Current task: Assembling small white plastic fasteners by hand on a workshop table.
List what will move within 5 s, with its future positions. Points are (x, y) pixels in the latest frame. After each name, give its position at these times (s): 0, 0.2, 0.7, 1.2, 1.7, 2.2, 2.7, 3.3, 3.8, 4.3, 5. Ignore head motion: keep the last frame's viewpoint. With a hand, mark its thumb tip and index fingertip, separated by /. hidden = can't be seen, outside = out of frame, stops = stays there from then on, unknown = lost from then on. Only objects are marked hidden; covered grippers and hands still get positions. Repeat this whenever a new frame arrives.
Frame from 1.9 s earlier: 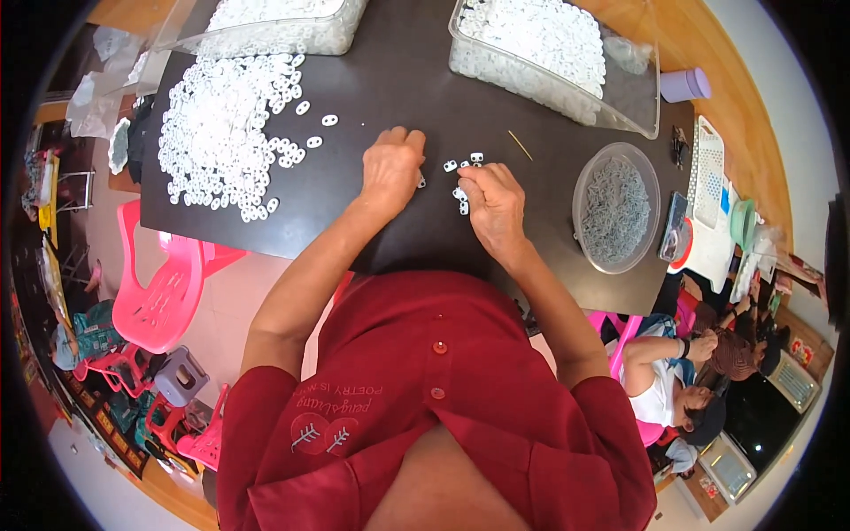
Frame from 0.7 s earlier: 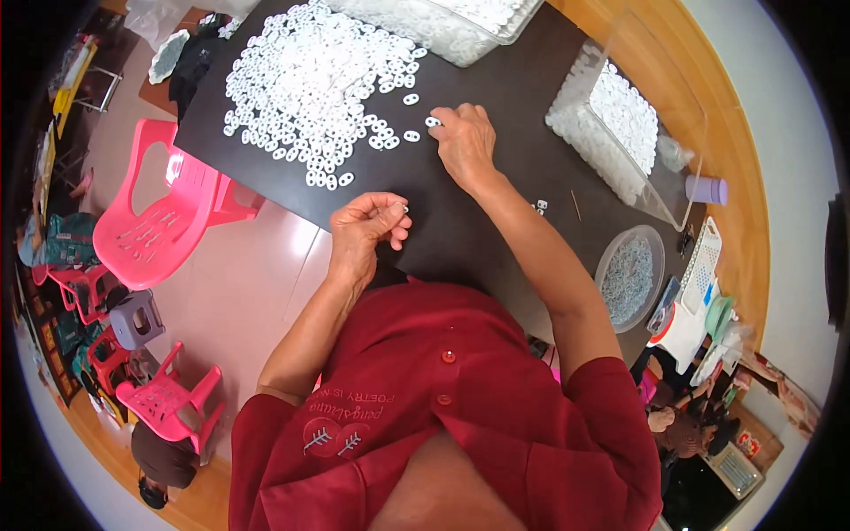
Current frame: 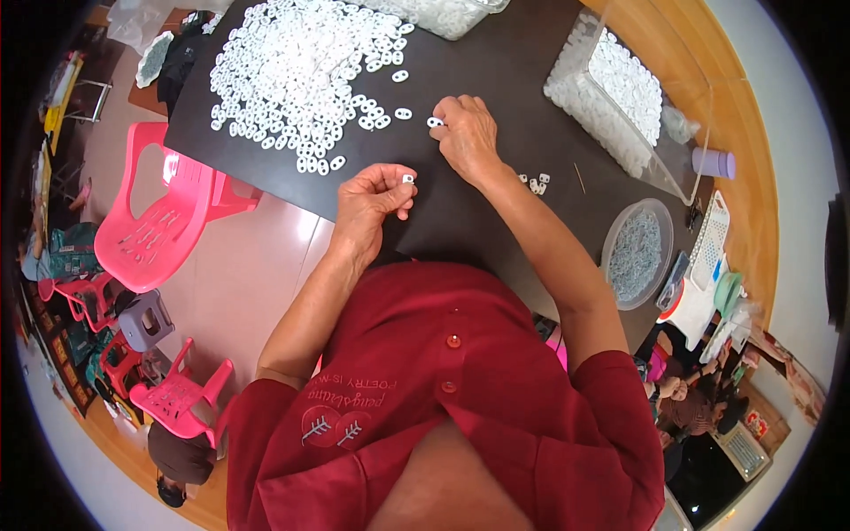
small white plastic fastener insert: (408, 179) (404, 185) (427, 194) (443, 204) (455, 212) (458, 218) (455, 218) (489, 215) (461, 209) (459, 206) (416, 200)
small metal spring: hidden hidden hidden hidden hidden hidden hidden (519, 216) (471, 212) (465, 209) (423, 197)
left hand: (410, 184)/(411, 174) (406, 188)/(407, 178) (430, 195)/(432, 190) (446, 205)/(448, 200) (457, 211)/(458, 207) (461, 218)/(462, 213) (458, 218)/(459, 213) (491, 216)/(494, 214) (463, 209)/(467, 212) (463, 209)/(465, 205) (421, 199)/(424, 199)
right hand: (439, 126)/(442, 118) (429, 130)/(433, 119) (568, 224)/(571, 219) (583, 243)/(588, 238) (612, 259)/(615, 254) (613, 235)/(617, 229) (606, 215)/(610, 215) (529, 222)/(532, 213) (477, 215)/(481, 205) (471, 207)/(475, 198) (436, 192)/(437, 189)

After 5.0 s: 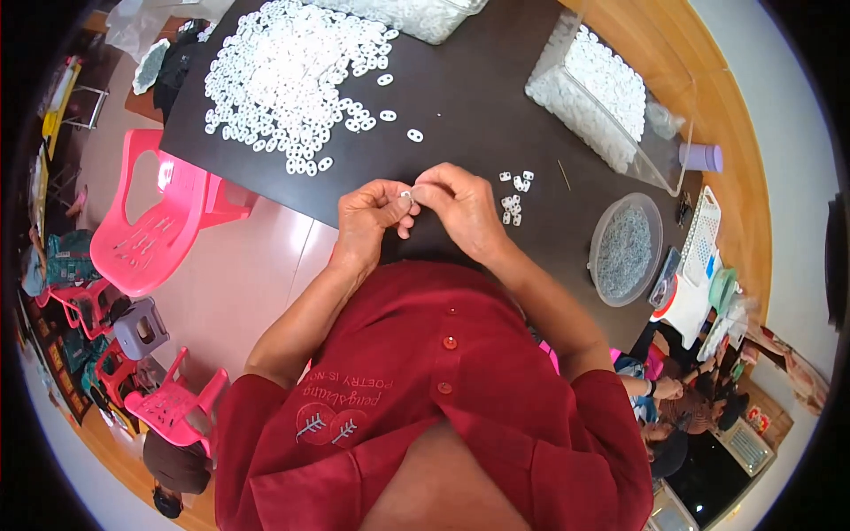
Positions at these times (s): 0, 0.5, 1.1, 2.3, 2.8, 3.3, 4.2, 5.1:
small white plastic fastener insert: (405, 196) (380, 173) (422, 168) (427, 185) (425, 184) (426, 185) (422, 178) (422, 186)
white oval two-hole fastener shell: (414, 135) (415, 134) (430, 170) (450, 182) (445, 181) stops
small metal spring: (412, 194) (389, 170) (425, 164) (439, 186) (434, 184) stops
left hand: (410, 195)/(413, 196) (380, 172)/(386, 170) (416, 161)/(419, 164) (432, 185)/(433, 185) (431, 186)/(431, 182) (432, 187)/(433, 183) (423, 177)/(425, 175) (425, 185)/(426, 184)
right hand: (424, 189)/(426, 186) (423, 139)/(422, 131) (438, 176)/(430, 166) (459, 179)/(450, 175) (453, 176)/(446, 175) (451, 179)/(445, 172) (445, 185)/(434, 178) (448, 181)/(440, 171)

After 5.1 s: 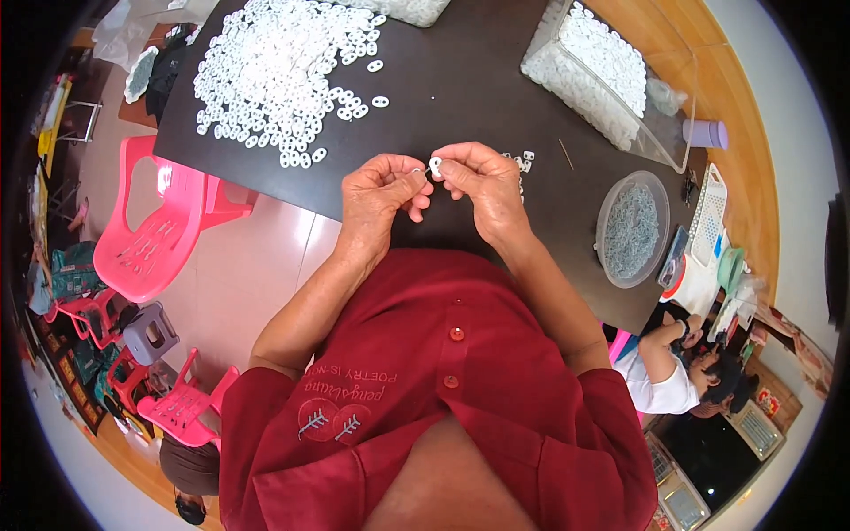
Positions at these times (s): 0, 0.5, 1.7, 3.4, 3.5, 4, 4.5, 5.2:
white oval two-hole fastener shell: (436, 167) hidden (423, 172) (421, 172) (417, 170) (417, 171) (414, 164) hidden
left hand: (421, 170)/(421, 169) (421, 176)/(422, 172) (422, 177)/(423, 168) (414, 177)/(418, 158) (411, 176)/(415, 155) (407, 175)/(413, 159) (400, 164)/(409, 155) (433, 218)/(442, 196)

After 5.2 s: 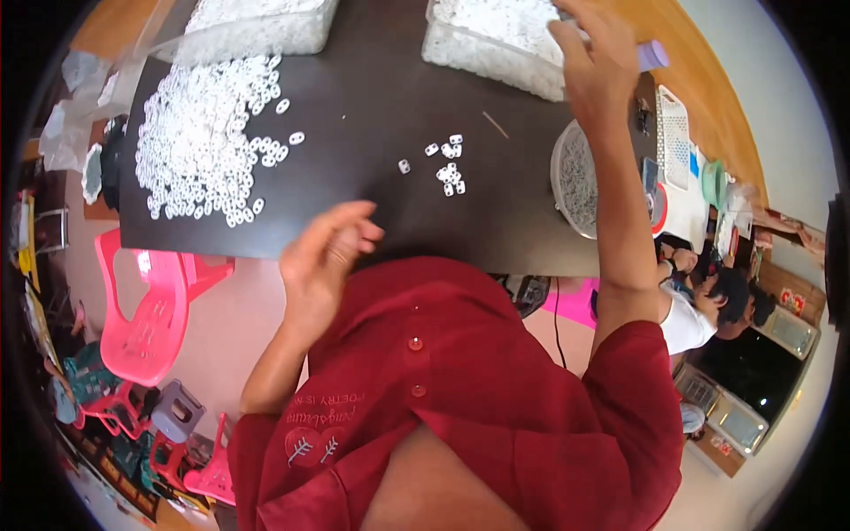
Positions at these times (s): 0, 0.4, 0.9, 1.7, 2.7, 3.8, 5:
small white plastic fastener insert: (404, 166) (404, 166) (390, 179) (296, 213) (357, 189) (391, 203) (388, 207)
white oval two-hole fastener shell: (296, 138) (296, 138) (296, 138) (298, 139) (377, 167) (386, 175) (386, 175)
left hand: (359, 239)/(363, 214) (476, 395)/(462, 365) (349, 207)/(351, 192) (305, 207)/(307, 208) (345, 184)/(346, 186) (376, 194)/(376, 198) (374, 199)/(373, 202)
right hand: (560, 34)/(566, 9) (429, 171)/(428, 162) (401, 178)/(403, 174) (312, 140)/(304, 133) (383, 174)/(381, 165) (560, 179)/(562, 176) (565, 182)/(566, 179)

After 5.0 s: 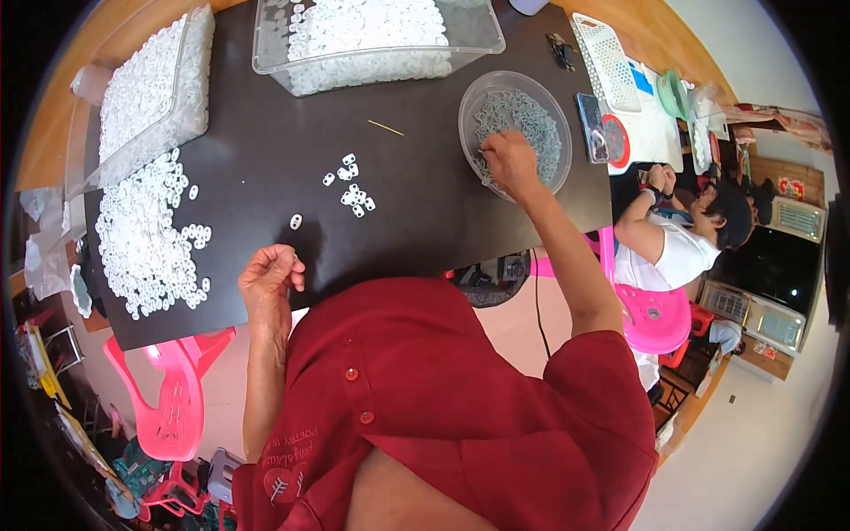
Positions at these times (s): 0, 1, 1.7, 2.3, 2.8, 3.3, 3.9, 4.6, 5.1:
small white plastic fastener insert: (294, 255) hidden (297, 251) hidden hidden hidden hidden (433, 160) (317, 214)
small metal spring: hidden (487, 148) (493, 145) (500, 151) (502, 153) (499, 156) (494, 153) (459, 156) (330, 210)
right hand: (490, 152)/(489, 149) (494, 153)/(490, 146) (499, 150)/(496, 140) (506, 155)/(507, 149) (509, 156)/(507, 150) (502, 159)/(501, 154) (500, 155)/(496, 153) (469, 153)/(467, 148) (337, 200)/(332, 195)

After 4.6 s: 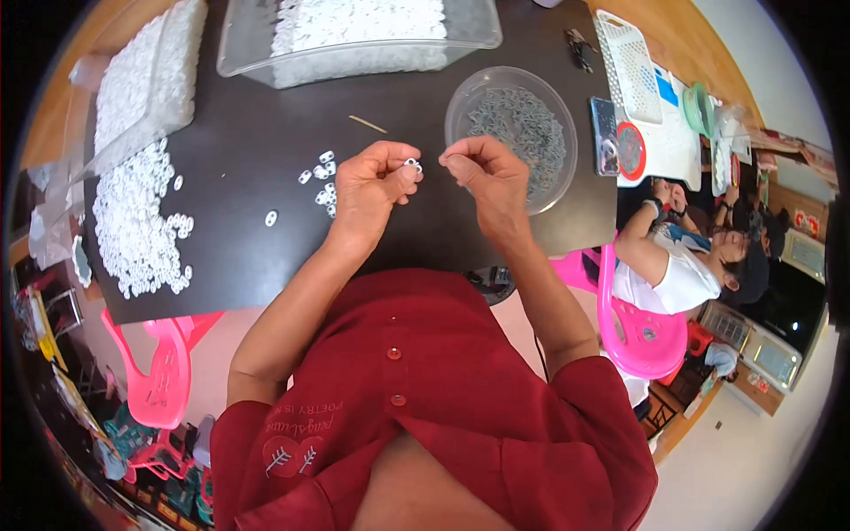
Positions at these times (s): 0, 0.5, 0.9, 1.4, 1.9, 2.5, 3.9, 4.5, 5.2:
small white plastic fastener insert: (412, 165) (281, 220) (242, 245) (243, 246) (238, 247) (247, 257) (237, 263) stops
white oval two-hole fastener shell: (271, 218) hidden hidden hidden hidden hidden (245, 235) (222, 258) (223, 256)
small metal spring: (441, 162) (294, 217) (250, 241) (246, 245) (245, 244) (250, 255) (241, 257) stops
left hand: (413, 168)/(416, 154) (284, 222)/(290, 215) (244, 247)/(250, 241) (246, 247)/(250, 248) (240, 251)/(244, 245) (248, 259)/(233, 238) (238, 265)/(241, 253) (230, 266)/(235, 259) (235, 267)/(230, 249)
right hand: (452, 159)/(450, 154) (301, 207)/(297, 201) (254, 237)/(253, 235) (252, 239)/(246, 240) (252, 237)/(243, 236) (260, 247)/(254, 249) (257, 227)/(255, 223) (234, 245)/(232, 240) (235, 245)/(233, 239)

